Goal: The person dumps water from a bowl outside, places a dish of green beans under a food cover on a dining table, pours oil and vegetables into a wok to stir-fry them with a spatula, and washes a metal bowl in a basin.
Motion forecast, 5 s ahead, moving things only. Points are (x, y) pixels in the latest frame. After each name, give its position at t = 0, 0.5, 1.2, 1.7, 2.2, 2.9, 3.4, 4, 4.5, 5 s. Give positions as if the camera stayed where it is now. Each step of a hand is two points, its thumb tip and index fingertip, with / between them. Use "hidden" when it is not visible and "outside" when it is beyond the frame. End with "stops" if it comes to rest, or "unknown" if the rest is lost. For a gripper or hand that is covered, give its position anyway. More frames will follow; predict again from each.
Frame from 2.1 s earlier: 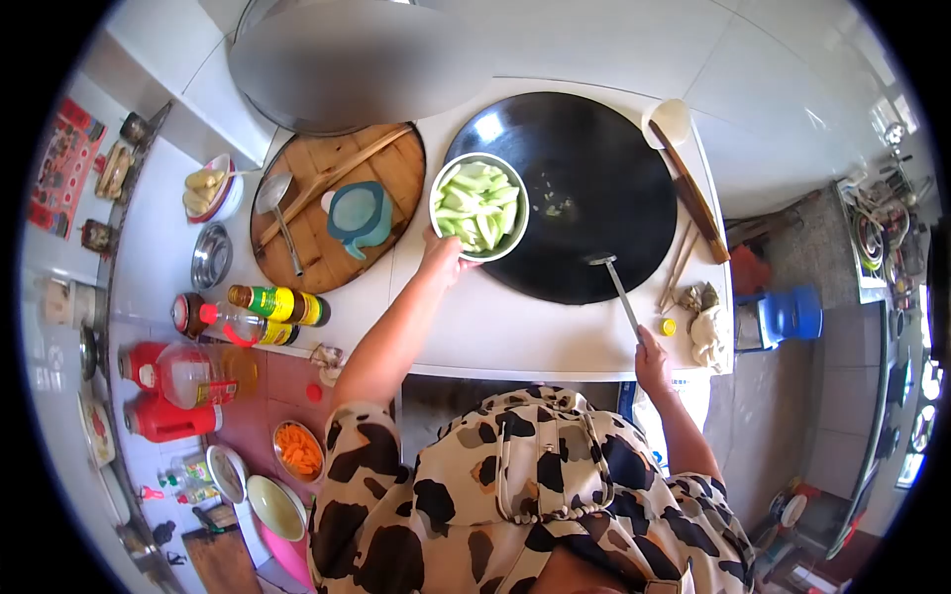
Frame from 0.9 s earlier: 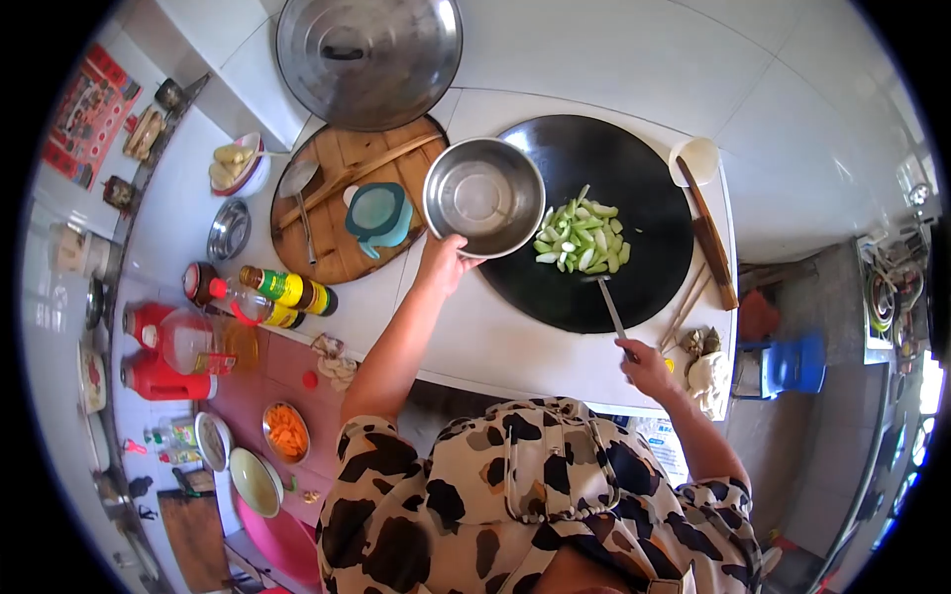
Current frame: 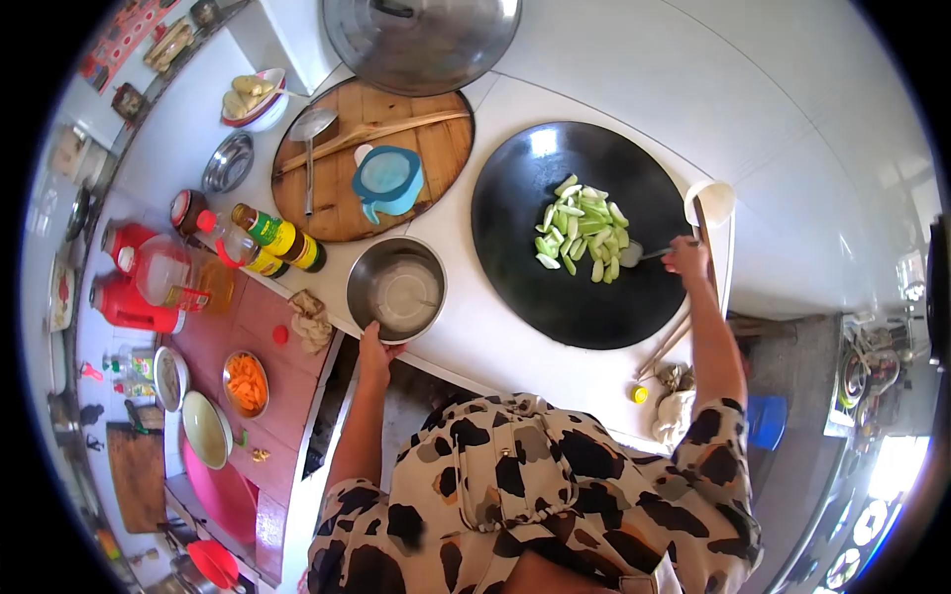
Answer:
metal spatula: (654, 254) (587, 206) (633, 246) (631, 203) (595, 249) (627, 246) (626, 213) (596, 238) (626, 253) (648, 219)
sliced green vegetables: (582, 230) (561, 231) (581, 237) (571, 235) (567, 254) (585, 236) (569, 233) (565, 237) (583, 235) (580, 229)
right hand: (676, 237)/(672, 242) (619, 202)/(612, 207) (652, 233)/(647, 236) (647, 198)/(643, 202) (625, 233)/(621, 239) (644, 236)/(640, 237) (640, 201)/(638, 204) (624, 235)/(620, 240) (639, 240)/(635, 243) (666, 206)/(662, 211)

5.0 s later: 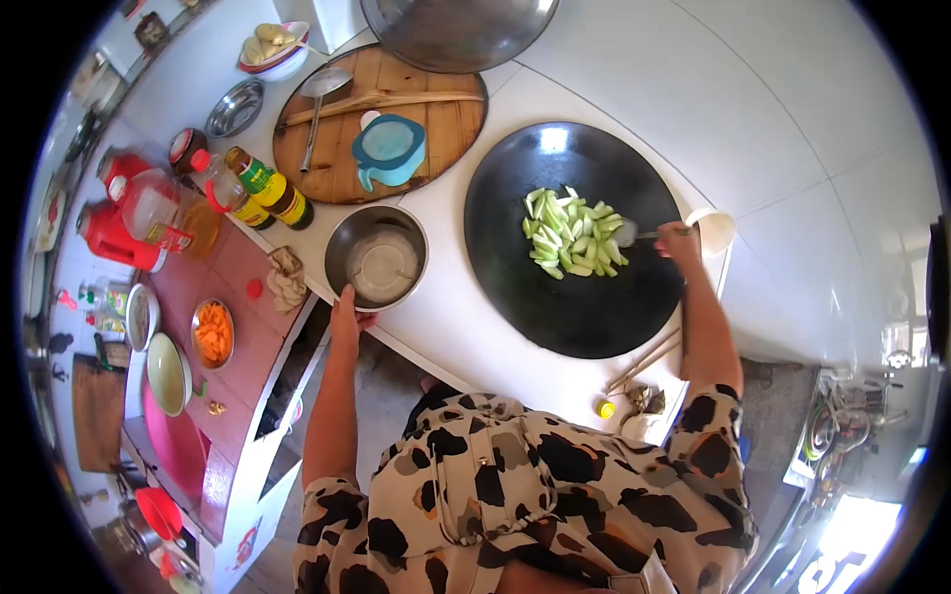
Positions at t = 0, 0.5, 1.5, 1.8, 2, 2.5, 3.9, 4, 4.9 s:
metal spatula: (645, 235) (579, 234) (655, 221) (595, 218) (582, 227) (633, 266) (576, 226) (584, 242) (658, 228)
sliced green vegetables: (574, 233) (563, 247) (565, 241) (559, 239) (555, 251) (576, 248) (558, 236) (564, 241) (569, 238)
right hand: (665, 225)/(660, 229) (614, 226)/(609, 232) (666, 217)/(665, 219) (607, 220)/(602, 222) (602, 236)/(594, 234) (660, 256)/(656, 257) (615, 225)/(607, 228) (619, 241)/(613, 244) (672, 226)/(669, 229)

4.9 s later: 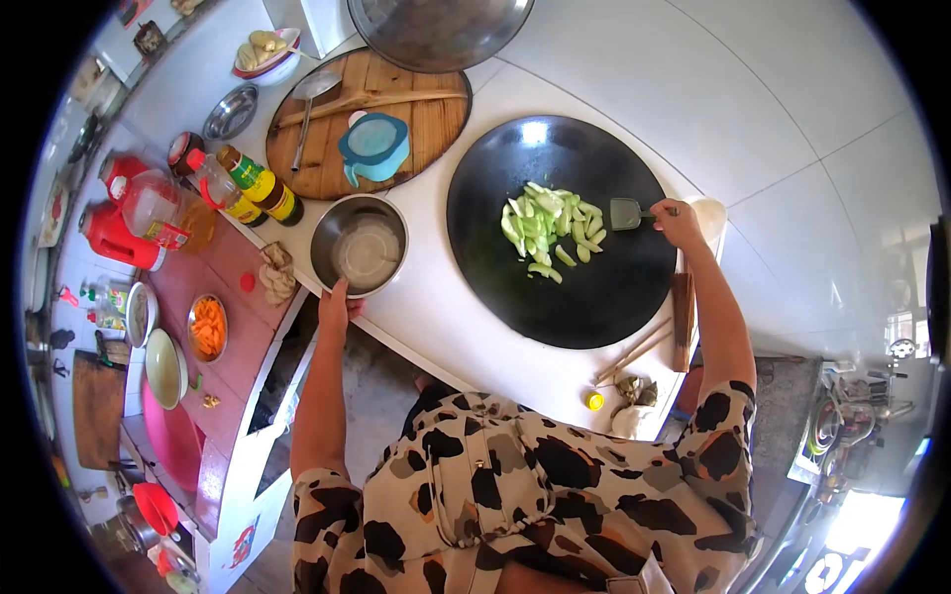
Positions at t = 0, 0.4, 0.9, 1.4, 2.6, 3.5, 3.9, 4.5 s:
metal spatula: (642, 214) (582, 202) (562, 246) (568, 261) (620, 274) (579, 228) (644, 264) (624, 206)
sliced green vegetables: (551, 227) (549, 229) (541, 236) (549, 250) (556, 236) (546, 226) (556, 237) (545, 230)
right hand: (655, 210)/(653, 214) (604, 208)/(600, 210) (568, 252)/(565, 253) (587, 265)/(583, 271) (653, 259)/(646, 264) (604, 233)/(597, 237) (661, 232)/(662, 237) (637, 199)/(636, 205)

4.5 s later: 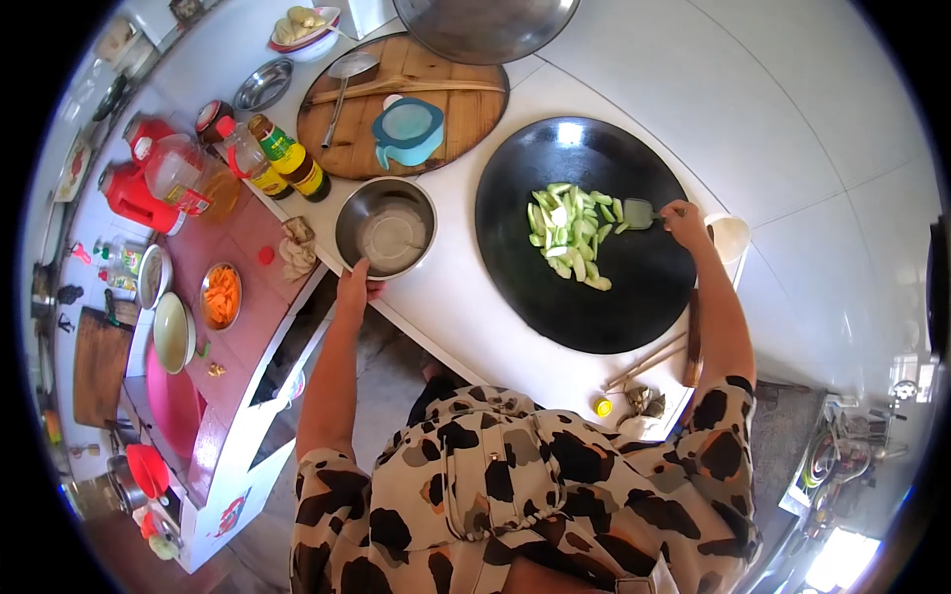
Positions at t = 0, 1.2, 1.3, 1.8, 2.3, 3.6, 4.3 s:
stainless steel bowl: (386, 227) (386, 231) (386, 239) (373, 288) (339, 303) (167, 435) (165, 407)
metal spatula: (652, 215) (642, 288) (629, 271) (600, 240) (587, 285) (465, 361) hidden
sliced green vegetables: (572, 232) (583, 241) (583, 238) (575, 237) (566, 244) (547, 237) (547, 237)
left hand: (365, 258)/(368, 262) (370, 269)/(378, 272) (374, 279)/(383, 279) (369, 335)/(370, 317) (345, 352)/(352, 337) (185, 457)/(184, 446) (175, 424)/(164, 432)
right hand: (665, 210)/(664, 216) (674, 260)/(672, 268) (649, 254)/(644, 260) (644, 241)/(639, 241) (595, 325)/(590, 320) (295, 262)/(286, 226) (289, 257)/(284, 239)

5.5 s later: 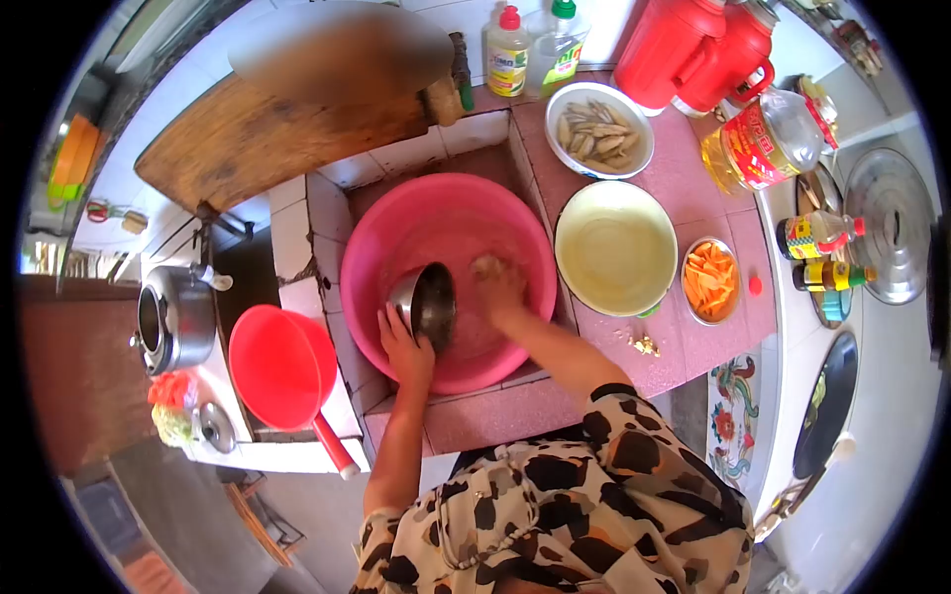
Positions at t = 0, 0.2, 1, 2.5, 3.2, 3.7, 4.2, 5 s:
stainless steel bowl: (423, 306) (430, 304) (430, 294) (467, 317) (461, 319) (427, 302) (436, 304) (452, 281)
beige dishcloth: (489, 270) (464, 305) (414, 308) (465, 282) (455, 265) (417, 290) (479, 267) (491, 277)
left hand: (415, 332)/(390, 305) (425, 326)/(397, 302) (414, 329)/(388, 303) (453, 348)/(453, 334) (456, 330)/(461, 333) (424, 316)/(419, 306) (397, 302)/(413, 307) (454, 308)/(458, 299)
right hand: (478, 286)/(482, 269) (469, 316)/(464, 305) (422, 300)/(405, 301) (472, 286)/(466, 274) (456, 255)/(448, 253) (412, 325)/(406, 310) (455, 254)/(451, 262) (473, 257)/(497, 232)

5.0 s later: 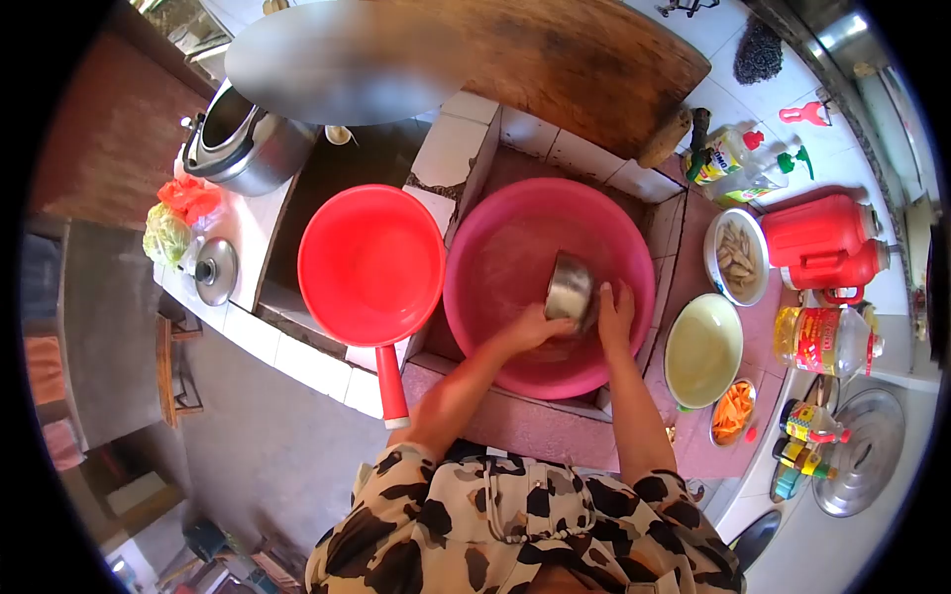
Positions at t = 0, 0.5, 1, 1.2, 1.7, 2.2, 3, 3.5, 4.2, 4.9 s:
stainless steel bowl: (572, 294) (525, 262) (530, 281) (549, 298) (681, 357) (688, 369) (836, 383) hidden hidden hidden
left hand: (570, 319)/(571, 313) (528, 320)/(532, 308) (528, 278)/(538, 271) (513, 281)/(519, 262) (633, 359)/(672, 332) (636, 372)/(630, 345) (802, 385)/(790, 247) (640, 424)/(670, 304) (641, 392)/(686, 341) (696, 529)/(695, 524)
right hand: (601, 286)/(624, 278) (534, 300)/(529, 296) (595, 325)/(620, 285) (622, 341)/(646, 300) (707, 384)/(752, 338) (707, 448)/(726, 438) (801, 465)/(815, 463) unknown

